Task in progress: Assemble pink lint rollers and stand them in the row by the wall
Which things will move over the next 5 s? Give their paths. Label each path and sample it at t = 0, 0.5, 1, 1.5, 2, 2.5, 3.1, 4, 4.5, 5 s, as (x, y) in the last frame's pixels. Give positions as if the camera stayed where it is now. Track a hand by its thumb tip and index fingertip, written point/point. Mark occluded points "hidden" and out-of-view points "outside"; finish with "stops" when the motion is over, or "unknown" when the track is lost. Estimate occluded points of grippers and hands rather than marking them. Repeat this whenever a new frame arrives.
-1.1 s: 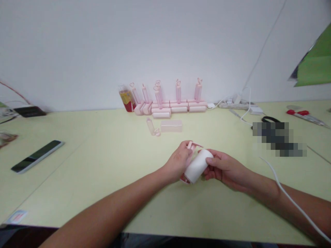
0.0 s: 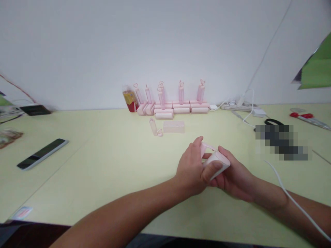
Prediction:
white lint roll: (216, 165) (216, 165) (214, 169) (215, 166) (215, 165) (216, 158) (215, 154) stops
pink roller frame: (205, 152) (204, 152) (210, 160) (204, 164) (203, 165) (204, 160) (198, 152) (198, 151) (199, 152) (202, 155)
left hand: (218, 163)/(201, 138) (219, 163)/(199, 137) (228, 182)/(216, 160) (208, 176)/(207, 164) (210, 178)/(206, 166) (210, 170)/(208, 159) (202, 160)/(201, 147) stops
right hand: (215, 151)/(200, 154) (222, 149)/(198, 157) unknown

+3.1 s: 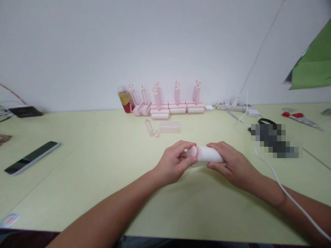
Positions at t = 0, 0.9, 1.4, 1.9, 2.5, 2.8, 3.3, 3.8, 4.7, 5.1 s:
white lint roll: (210, 154) (210, 155) (209, 155) (209, 155) (204, 154) (201, 156) (201, 153) (206, 155) (222, 151) (219, 155)
pink roller frame: (192, 153) (193, 152) (194, 153) (196, 156) (202, 164) (197, 163) (198, 160) (200, 159) (212, 153) (210, 159)
clear pink handle tube: (149, 127) (149, 127) (149, 127) (149, 127) (149, 127) (149, 127) (149, 126) (168, 136) (199, 158) (199, 161)
left hand: (197, 160)/(197, 148) (195, 159)/(197, 147) (195, 159)/(198, 147) (196, 159)/(198, 147) (190, 151)/(189, 148) (185, 147)/(185, 149) (153, 126)/(147, 124) (172, 138)/(169, 137) (198, 158)/(191, 173) (199, 161)/(196, 173)
right hand: (208, 165)/(207, 149) (208, 165)/(207, 154) (208, 164)/(207, 154) (207, 163)/(206, 157) (207, 159)/(205, 156) (207, 167)/(202, 153) (208, 163)/(203, 151) (212, 164)/(207, 158) (217, 165)/(208, 159) (215, 170)/(207, 160)

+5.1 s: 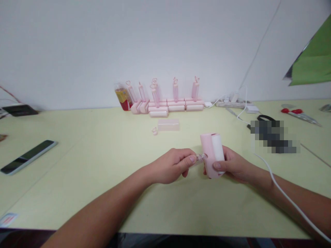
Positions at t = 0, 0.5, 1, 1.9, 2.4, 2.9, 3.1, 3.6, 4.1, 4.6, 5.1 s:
white lint roll: (218, 152) (215, 156) (212, 159) hidden hidden hidden hidden (244, 167) (235, 175) (225, 183) (213, 163)
pink roller frame: (208, 156) (205, 158) (203, 162) (217, 169) (226, 180) (234, 164) (237, 159) (239, 162) (241, 194) (215, 177) (215, 155)
clear pink handle tube: (197, 158) (196, 162) (194, 164) (202, 151) (216, 154) (207, 166) (208, 169) (208, 172) (208, 164) (203, 151) (226, 132)
pink cap with heart loop: (155, 131) (155, 131) (155, 131) (171, 140) (179, 145) (197, 162) (197, 167) (200, 170) (200, 161) (191, 140) (232, 119)
left hand: (198, 159)/(194, 170) (198, 161)/(190, 175) (198, 163)/(188, 175) (159, 128)/(156, 123) (181, 145)/(177, 147) (201, 164)/(196, 165) (199, 169)/(190, 179) (202, 171)/(192, 180) (203, 162)/(192, 171) (192, 137)/(186, 145) (174, 133)/(174, 123)
right hand: (213, 167)/(206, 157) (209, 170)/(204, 156) (203, 169)/(201, 156) (208, 160)/(212, 157) (213, 162)/(205, 152) (205, 173)/(208, 171) (205, 174)/(209, 173) (207, 177)/(212, 176) (207, 170)/(211, 169) (214, 167)/(211, 166) (213, 148)/(218, 146)

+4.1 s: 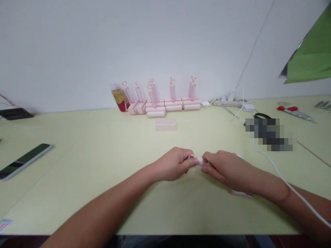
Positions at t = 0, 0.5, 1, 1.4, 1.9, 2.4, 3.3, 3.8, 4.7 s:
white lint roll: (232, 174) (222, 182) (210, 163) (204, 147) (202, 151) (201, 152) (195, 157) (189, 154) (160, 140)
pink roller frame: (238, 192) (213, 176) (213, 154) (213, 144) (210, 146) (209, 147) (203, 154) (198, 153) (158, 134)
clear pink handle tube: (205, 163) (200, 151) (222, 131) (232, 131) (229, 136) (228, 136) (222, 143) (217, 145) (155, 124)
pink cap with heart loop: (197, 161) (189, 140) (228, 118) (249, 123) (246, 126) (246, 128) (240, 137) (237, 139) (152, 113)
translucent pink roller cover: (167, 125) (167, 125) (171, 128) (185, 151) (193, 155) (194, 155) (193, 158) (187, 155) (160, 141)
left hand: (200, 162)/(190, 171) (189, 137)/(184, 145) (172, 133)/(171, 123) (185, 145)/(178, 135) (192, 151)/(185, 140) (193, 149)/(186, 141) (195, 152)/(189, 142) (194, 152)/(182, 136) (151, 146)/(152, 139)
right hand: (204, 170)/(209, 168) (211, 166)/(208, 165) (210, 147)/(215, 146) (216, 139)/(219, 140) (213, 143)/(218, 143) (213, 141)/(216, 145) (207, 150)/(209, 153) (204, 151)/(201, 154) (204, 161)/(198, 155)

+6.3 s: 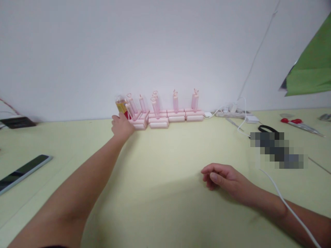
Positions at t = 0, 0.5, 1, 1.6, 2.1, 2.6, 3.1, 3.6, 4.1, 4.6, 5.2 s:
pink lint roller frame with handle: (158, 118) (159, 118) (176, 131) (205, 148) (186, 134) (175, 163) (175, 167) (172, 165) (188, 167) (198, 171) hidden
translucent pink roller cover: (159, 125) (161, 125) (178, 139) (212, 163) (221, 160) (218, 154) (209, 150) (209, 141) (213, 140) stops
white lint roll: (159, 125) (161, 124) (179, 138) (212, 160) (200, 140) (182, 175) (183, 179) (180, 179) (202, 175) (205, 176) hidden
left hand: (137, 122)/(125, 113) (160, 114)/(155, 116) (177, 127)/(171, 129) (204, 140)/(196, 146) (179, 127)/(174, 137) (170, 152)/(163, 160) (174, 155)/(169, 162) (173, 154)/(167, 161) (180, 157)/(178, 168) (211, 190)/(208, 173) (214, 176)/(206, 178)
right hand: (209, 176)/(203, 176) (209, 174)/(203, 174) (209, 174)/(204, 173) (212, 167)/(208, 160) (220, 162)/(213, 153) (220, 159)/(218, 144) (218, 154)/(212, 145) (211, 151)/(210, 137) (195, 173)/(195, 160) (196, 183)/(197, 166) (196, 189)/(194, 180)

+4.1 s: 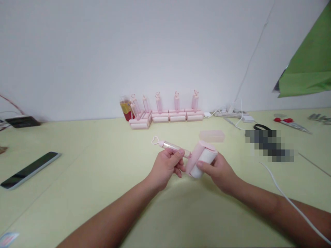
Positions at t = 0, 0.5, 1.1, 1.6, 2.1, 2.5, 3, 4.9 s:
pink lint roller frame with handle: (191, 156) (201, 158) hidden hidden hidden hidden (192, 154) (161, 158)
white lint roll: (204, 163) (206, 164) hidden hidden (202, 171) (198, 167) (202, 153) (200, 163)
left hand: (184, 149)/(182, 160) (211, 172)/(208, 160) (214, 165)/(207, 167) (210, 166)/(203, 169) (214, 159)/(202, 166) (210, 157)/(194, 158) (195, 152)/(183, 160) (193, 168)/(194, 162)
right hand: (197, 163)/(196, 153) (198, 171)/(198, 157) (198, 176)/(196, 169) (196, 178)/(194, 175) (196, 180)/(191, 162) (191, 173)/(189, 158) (197, 161)/(198, 147) (197, 171)/(193, 159)

